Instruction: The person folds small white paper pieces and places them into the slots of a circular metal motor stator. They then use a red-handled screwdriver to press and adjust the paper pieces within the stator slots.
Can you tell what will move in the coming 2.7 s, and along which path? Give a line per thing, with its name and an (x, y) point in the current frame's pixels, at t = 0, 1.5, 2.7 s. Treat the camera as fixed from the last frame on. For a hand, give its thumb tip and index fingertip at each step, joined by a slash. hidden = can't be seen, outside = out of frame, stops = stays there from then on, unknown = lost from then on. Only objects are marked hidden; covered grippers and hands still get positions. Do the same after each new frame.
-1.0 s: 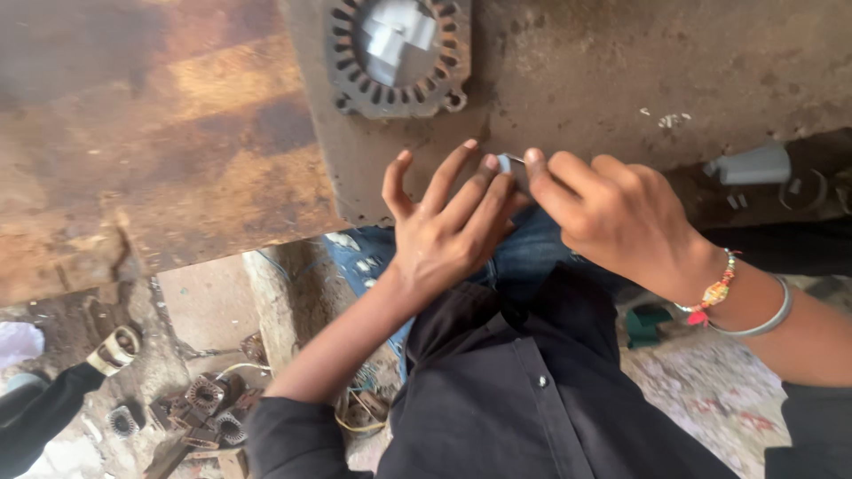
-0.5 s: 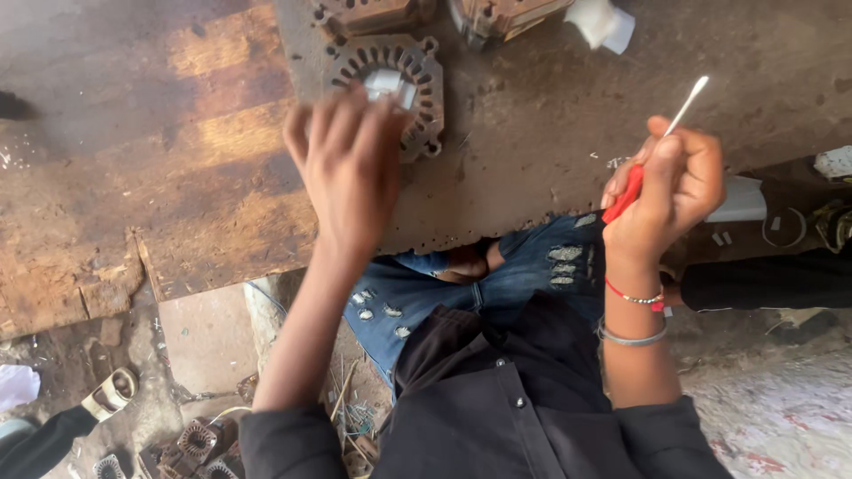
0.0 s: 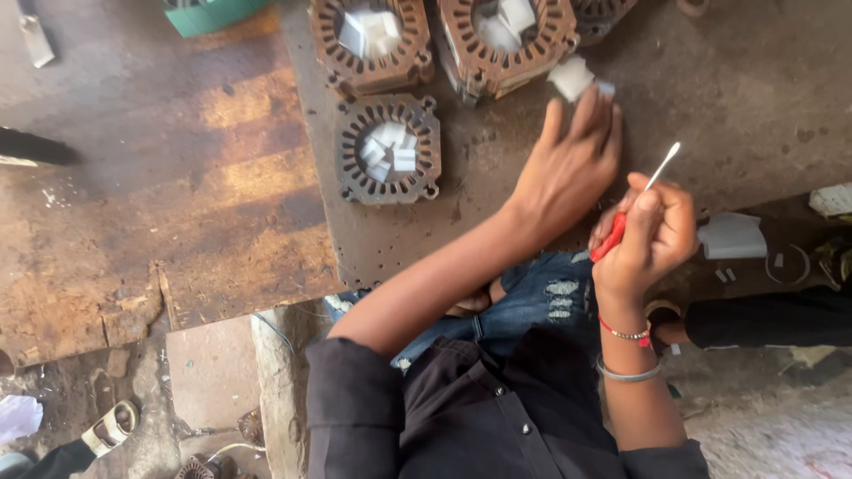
red-handled screwdriver: (635, 205) (490, 228) (490, 227)
small white paper piece: (603, 90) (472, 234) (468, 256)
left hand: (599, 149)/(611, 96) (483, 280)/(476, 240) (485, 290)/(481, 258)
right hand: (648, 193)/(631, 185) (535, 246)/(494, 224) (522, 241)/(497, 226)

